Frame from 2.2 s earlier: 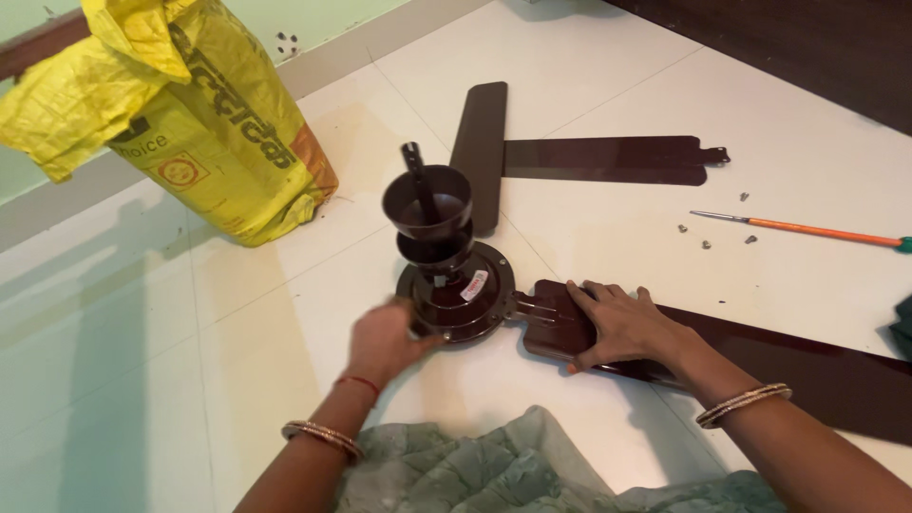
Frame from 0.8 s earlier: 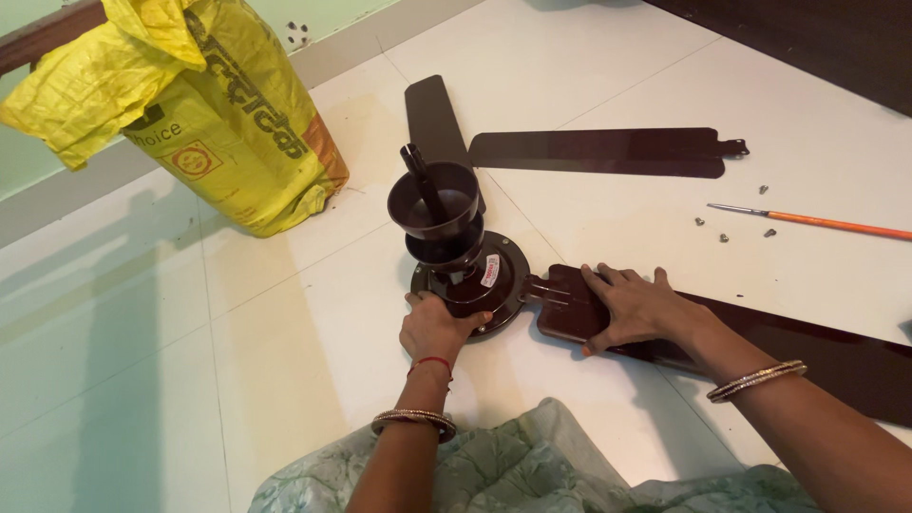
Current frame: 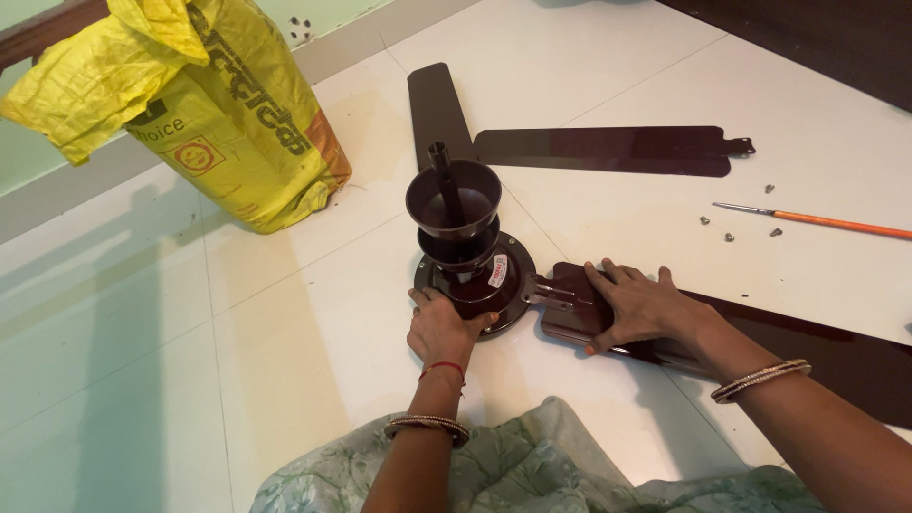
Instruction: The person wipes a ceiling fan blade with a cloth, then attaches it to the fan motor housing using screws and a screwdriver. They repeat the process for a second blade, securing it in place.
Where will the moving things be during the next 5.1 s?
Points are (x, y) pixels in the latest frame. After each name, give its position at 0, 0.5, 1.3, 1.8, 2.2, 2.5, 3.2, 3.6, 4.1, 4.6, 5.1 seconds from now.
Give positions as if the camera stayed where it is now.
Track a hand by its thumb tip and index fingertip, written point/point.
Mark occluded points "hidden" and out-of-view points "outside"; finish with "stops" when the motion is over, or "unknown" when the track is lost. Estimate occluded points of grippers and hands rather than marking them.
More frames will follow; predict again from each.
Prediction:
dark brown fan blade: (755, 346) (716, 339) stops
small metal screw: (728, 237) hidden hidden (632, 243) (529, 294) (521, 293) hidden hidden hidden hidden hidden
right hand: (593, 363)/(595, 266) (696, 266)/(704, 221) (736, 240)/(728, 232) (629, 251)/(614, 245) (547, 298)/(539, 292) (540, 295)/(530, 290) (541, 292)/(521, 286) (538, 295)/(528, 293) (535, 295)/(534, 295) (518, 295)/(537, 290) (545, 289)/(535, 282)

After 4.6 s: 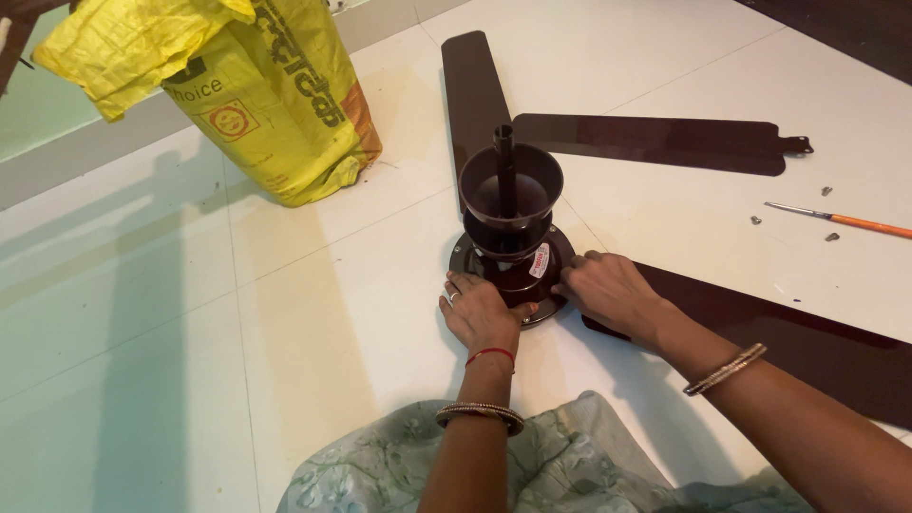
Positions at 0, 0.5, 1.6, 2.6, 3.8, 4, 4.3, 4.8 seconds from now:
dark brown fan blade: (764, 348) (764, 348) (764, 348) (764, 348) (777, 359) stops
left hand: (539, 311)/(459, 274) (540, 311)/(460, 275) (536, 312)/(457, 277) (534, 314)/(456, 278) (532, 314)/(453, 278) (531, 314)/(451, 277) (531, 315)/(452, 277) (551, 310)/(558, 295)
right hand: (560, 288)/(579, 285) (588, 284)/(577, 277) (582, 291)/(573, 278) (568, 292)/(576, 282) (642, 362)/(628, 273) (643, 364)/(627, 276) (642, 367)/(625, 273) (636, 366)/(619, 272)

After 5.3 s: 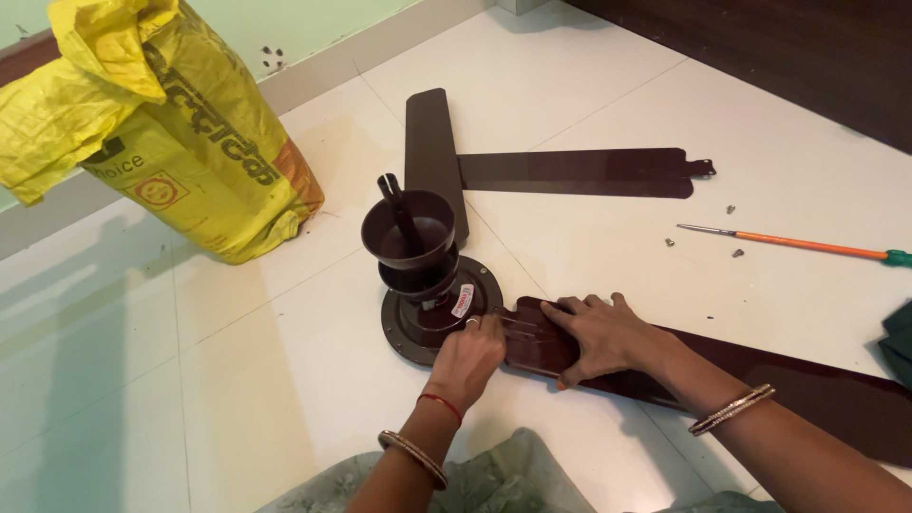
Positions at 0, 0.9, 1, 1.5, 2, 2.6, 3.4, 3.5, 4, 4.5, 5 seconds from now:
ceiling fan motor with downrod and one blade: (432, 291) (434, 290) (435, 290) (429, 295) (434, 290) (434, 290) (434, 290) (434, 290) (449, 290) stops
dark brown fan blade: (705, 375) (702, 386) (702, 385) (701, 387) (727, 376) (727, 376) (727, 376) (727, 376) (727, 376) (716, 377) (713, 376)
small metal screw: (738, 252) (738, 252) (738, 252) (738, 252) (753, 242) (771, 231) (721, 213) (701, 221) (605, 290) (576, 288) (565, 295)
left hand: (479, 349)/(489, 325) (479, 367)/(478, 298) (480, 368)/(479, 299) (478, 371)/(475, 299) (630, 269)/(635, 265) (724, 238)/(723, 232) (705, 225)/(697, 226) (684, 231)/(675, 233) (488, 325)/(472, 320) (501, 339)/(483, 296) (498, 358)/(488, 295)
right hand: (566, 397)/(549, 301) (569, 394)/(557, 301) (571, 392)/(557, 301) (567, 390)/(557, 296) (737, 281)/(727, 250) (765, 247)/(747, 229) (719, 224)/(712, 219) (696, 227)/(690, 228) (602, 295)/(604, 295) (575, 291)/(579, 291) (570, 297)/(570, 296)

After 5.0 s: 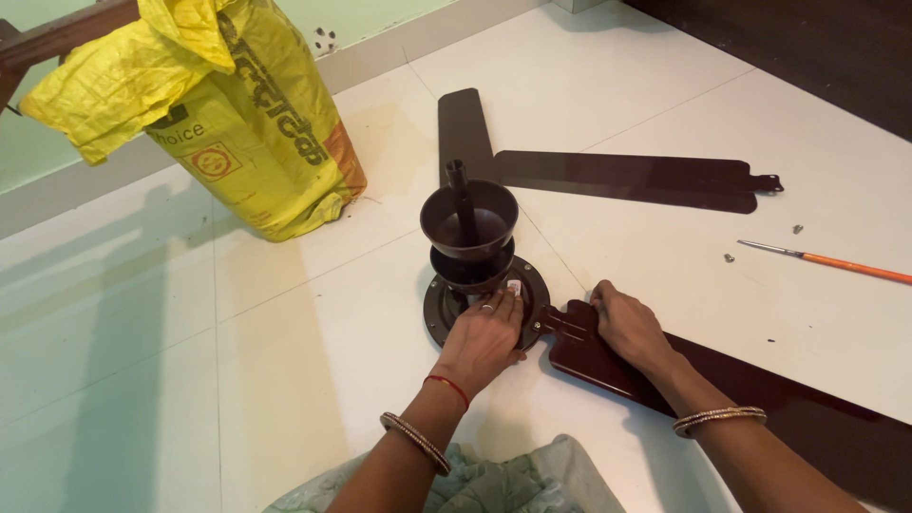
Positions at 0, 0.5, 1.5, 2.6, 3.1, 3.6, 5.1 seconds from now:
left hand: (521, 358)/(517, 294) (518, 355)/(534, 311) (517, 353)/(534, 311) (516, 347)/(527, 315) (515, 336)/(528, 317) (518, 343)/(531, 313) (518, 351)/(532, 310)
right hand: (599, 304)/(598, 302) (597, 305)/(597, 304) (594, 308)/(594, 305) (567, 303)/(568, 308) (556, 305)/(560, 310) (560, 308)/(540, 300) (550, 304)/(559, 303)

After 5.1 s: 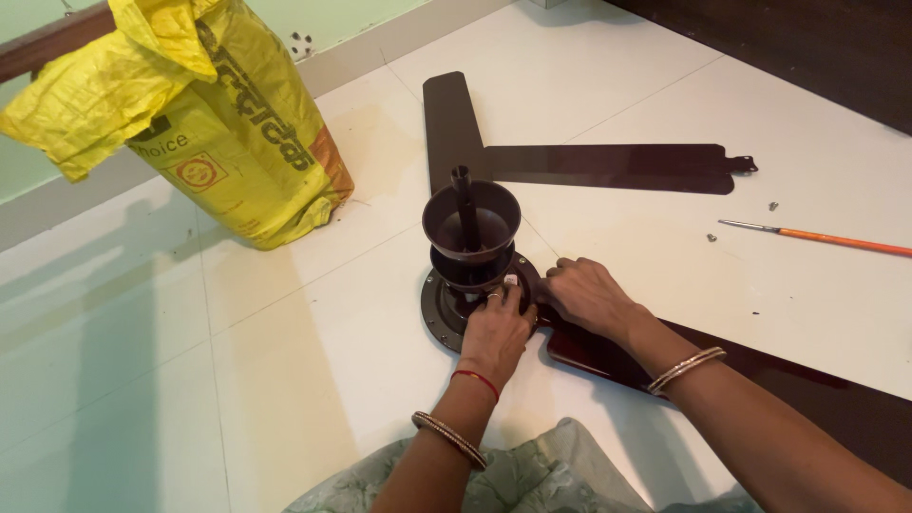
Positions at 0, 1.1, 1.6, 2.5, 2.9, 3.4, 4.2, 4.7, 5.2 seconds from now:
orange screwdriver with green handle: (845, 241) (845, 241) (845, 241) (845, 241) (841, 248) (818, 266) (800, 212) (641, 253) (599, 261)
left hand: (521, 345)/(532, 304) (521, 345)/(531, 305) (521, 348)/(529, 301) (739, 272)/(749, 264) (846, 262)/(849, 255) (838, 265)/(841, 261) (768, 259)/(765, 246) (493, 340)/(470, 326) (501, 340)/(443, 307)
right hand: (550, 297)/(559, 295) (558, 297)/(549, 290) (557, 298)/(556, 292) (882, 263)/(877, 265) outside/(910, 261) (900, 269)/(890, 268) outside (703, 229)/(710, 218) (621, 242)/(636, 234)

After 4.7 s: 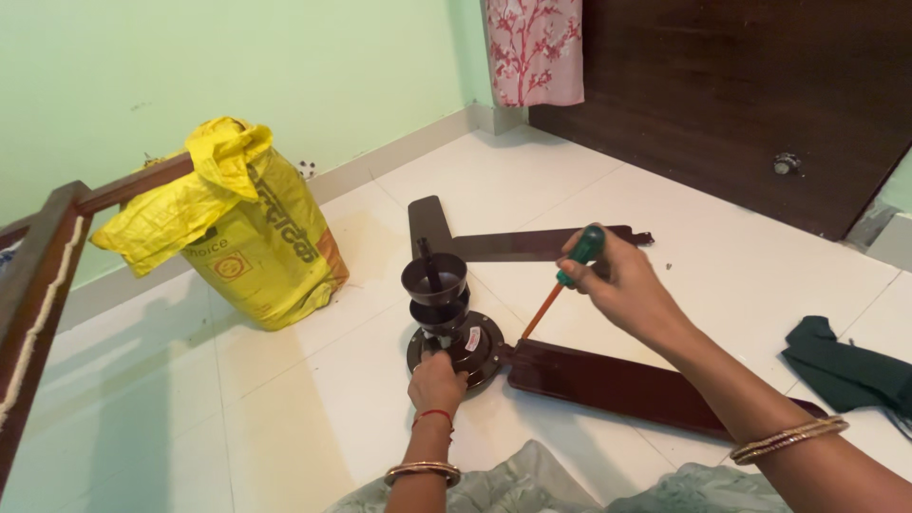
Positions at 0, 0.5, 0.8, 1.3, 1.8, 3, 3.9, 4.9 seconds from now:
ceiling fan motor with downrod and one blade: (449, 333) (453, 338) (451, 338) (452, 338) (450, 335) (432, 342) stops
orange screwdriver with green handle: (553, 292) (529, 301) (526, 301) (521, 299) (511, 295) (503, 301) stops
left hand: (465, 376)/(447, 367) (473, 378)/(426, 355) (471, 383)/(423, 353) (472, 384)/(423, 353) (470, 383)/(422, 353) (517, 288)/(502, 276) (517, 274)/(510, 264) (521, 280)/(506, 273)
right hand: (561, 263)/(569, 259) (525, 277)/(536, 273) (522, 276)/(530, 269) (513, 274)/(522, 267) (495, 273)/(518, 264) (489, 264)/(509, 252) (499, 264)/(489, 233) (492, 269)/(503, 255)

